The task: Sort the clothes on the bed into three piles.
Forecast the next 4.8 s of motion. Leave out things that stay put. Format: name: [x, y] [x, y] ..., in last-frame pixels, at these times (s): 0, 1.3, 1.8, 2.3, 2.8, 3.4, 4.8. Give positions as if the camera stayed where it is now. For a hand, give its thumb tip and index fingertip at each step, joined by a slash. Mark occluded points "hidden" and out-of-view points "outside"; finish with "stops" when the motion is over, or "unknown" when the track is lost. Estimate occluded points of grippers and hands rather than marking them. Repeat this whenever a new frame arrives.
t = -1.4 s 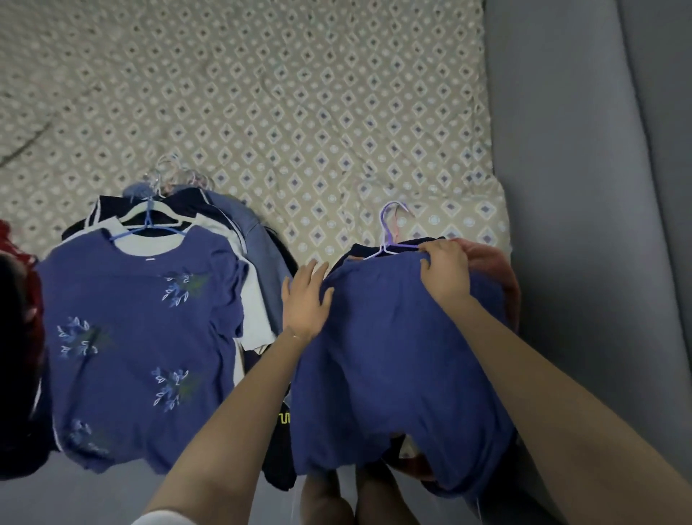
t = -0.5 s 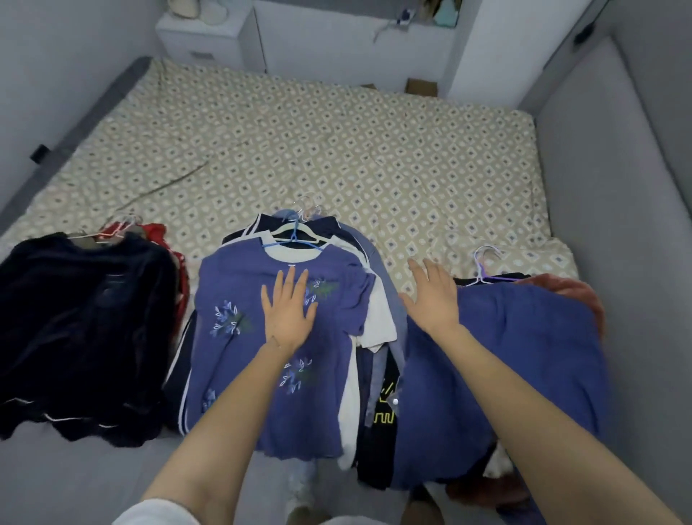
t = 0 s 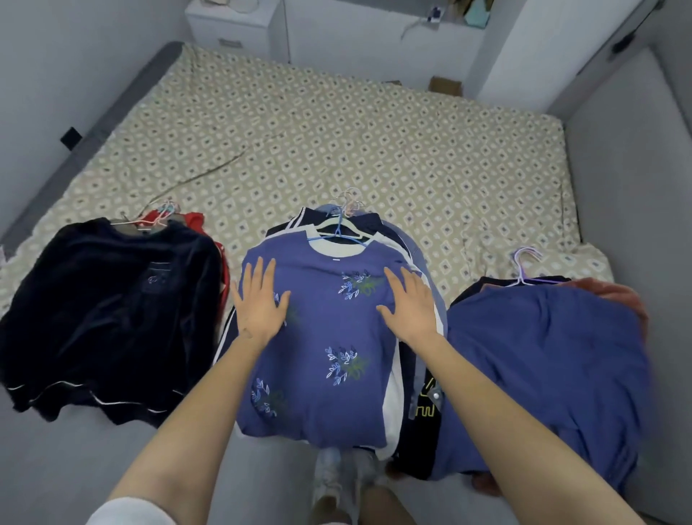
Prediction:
purple floral blouse on blue hanger: [319, 341] [327, 329] [322, 336] [319, 340] [306, 350] [268, 478] outside
left hand: [284, 290]/[268, 260] [292, 254]/[286, 236] [287, 257]/[285, 253] [279, 259]/[281, 260] [266, 272]/[265, 277] [180, 392]/[183, 397] outside
right hand: [380, 303]/[391, 266] [353, 262]/[362, 242] [356, 267]/[365, 264] [358, 274]/[364, 278] [360, 282]/[364, 288] [335, 389]/[343, 395] outside

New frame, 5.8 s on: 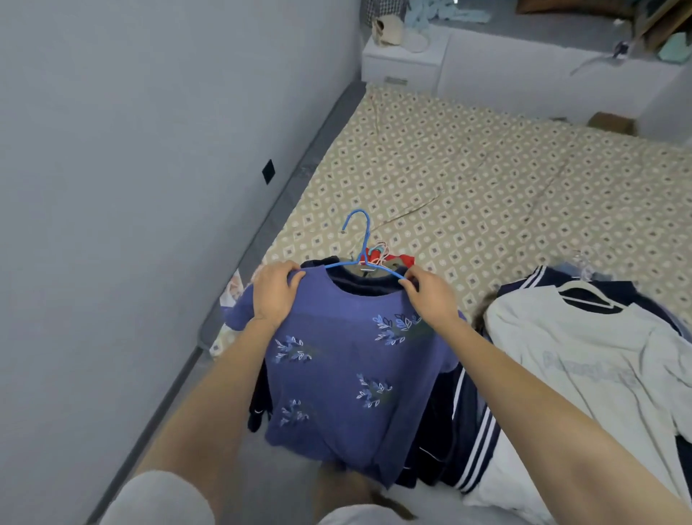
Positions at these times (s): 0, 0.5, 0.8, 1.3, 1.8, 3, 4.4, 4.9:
purple floral blouse on blue hanger: [346, 368] [354, 353] [356, 353] [361, 345] [351, 339] stops
left hand: [296, 270]/[298, 275] [323, 261]/[323, 261] [327, 262]/[327, 261] [355, 267]/[355, 256] [440, 300]/[437, 277] [614, 351]/[603, 314] [544, 301]/[529, 284] [545, 304]/[534, 307]
right hand: [403, 279]/[408, 282] [401, 271]/[405, 275] [400, 272]/[401, 273] [415, 279]/[424, 267] [501, 329]/[522, 306] outside [618, 324]/[625, 302] [624, 322]/[625, 308]

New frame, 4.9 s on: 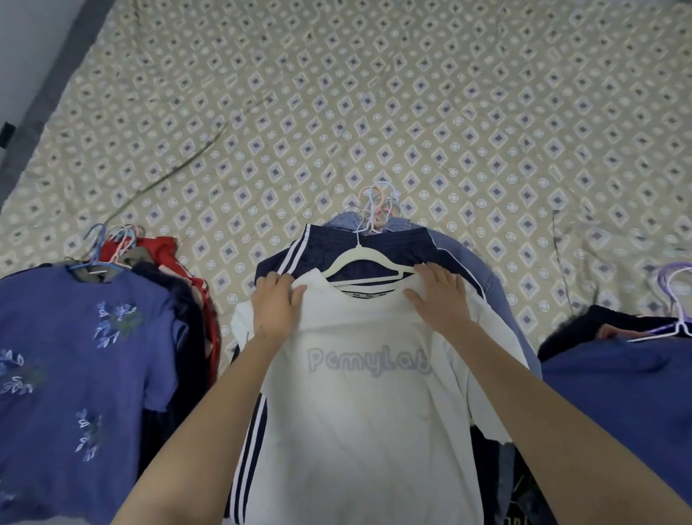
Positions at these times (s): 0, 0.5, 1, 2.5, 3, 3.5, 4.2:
white lettered T-shirt on hanger: [365, 395] [362, 448] outside outside outside outside outside
left hand: [298, 285]/[290, 290] [278, 345]/[271, 342] outside outside outside outside outside
right hand: [408, 288]/[418, 264] [421, 352]/[436, 364] outside outside outside outside outside

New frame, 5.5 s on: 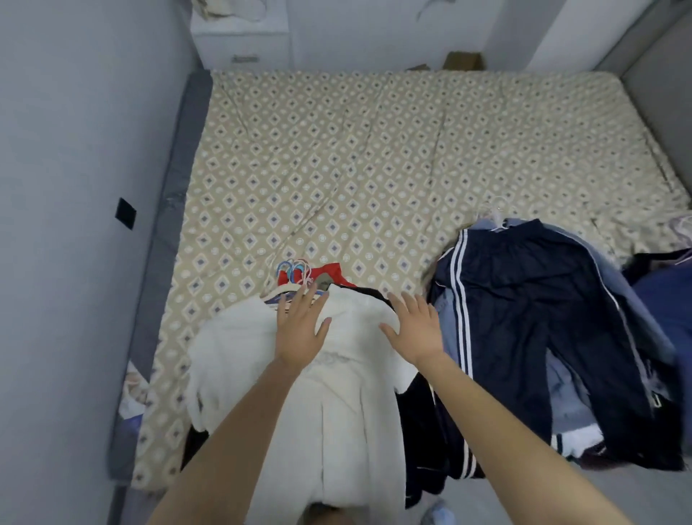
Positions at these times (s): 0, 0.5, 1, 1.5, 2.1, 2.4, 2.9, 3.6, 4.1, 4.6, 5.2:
navy track pants with white stripes: [541, 325] [541, 325] [541, 325] [541, 325] [541, 325] [541, 325] [531, 314] [623, 322] outside outside outside
left hand: [328, 319]/[326, 303] [518, 390]/[487, 345] [598, 371]/[574, 327] [557, 285]/[536, 257] [503, 259]/[490, 239] [474, 255]/[457, 241] [477, 255]/[466, 260] [552, 256]/[549, 270] [642, 318]/[628, 343] outside outside
right hand: [382, 320]/[393, 291] [585, 397]/[593, 351] [670, 392]/[679, 350] [650, 301]/[655, 269] [569, 256]/[568, 232] [535, 247]/[541, 221] [533, 246]/[540, 228] [624, 245]/[653, 254] outside outside outside

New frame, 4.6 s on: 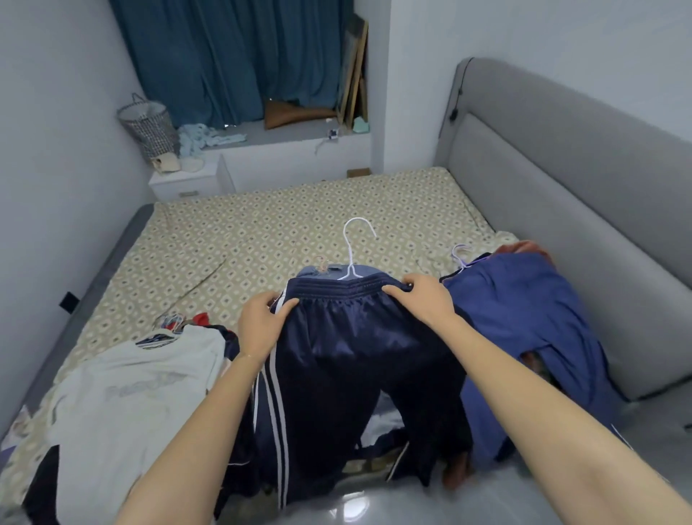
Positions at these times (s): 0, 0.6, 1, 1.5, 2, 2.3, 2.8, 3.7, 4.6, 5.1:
navy track pants with white stripes: [357, 373] [504, 384] [591, 376] [580, 328] [533, 312] [511, 319] [502, 344] [497, 320] stops
left hand: [294, 298]/[279, 316] [463, 304]/[453, 321] [555, 280]/[531, 301] [543, 228]/[521, 245] [491, 224]/[483, 236] [472, 232]/[465, 241] [457, 257]/[448, 259] [390, 261]/[378, 248] [318, 280]/[301, 269] [306, 288]/[291, 279]
right hand: [386, 285]/[409, 300] [572, 292]/[604, 310] [677, 271]/outside [647, 214]/[658, 226] [566, 204]/[585, 215] [534, 215]/[547, 223] [507, 245]/[508, 245] [437, 250]/[439, 231] [369, 263]/[369, 244] [355, 274]/[356, 258]

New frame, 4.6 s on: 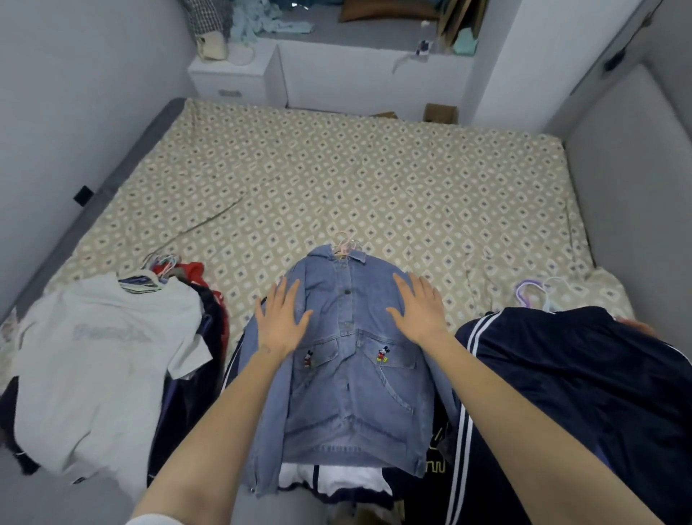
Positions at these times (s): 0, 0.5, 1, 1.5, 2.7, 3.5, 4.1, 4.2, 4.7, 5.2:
denim jacket on pink hanger: [348, 363] [348, 363] [347, 343] [342, 349] outside outside outside outside outside outside
left hand: [310, 307]/[294, 280] [304, 290]/[290, 270] [306, 265]/[298, 262] [294, 266]/[291, 275] [47, 505]/outside outside outside outside outside outside
right hand: [388, 304]/[399, 272] [373, 290]/[382, 266] [363, 267]/[375, 253] [369, 271]/[378, 277] [271, 489]/outside outside outside outside outside [1, 288]/[12, 301]

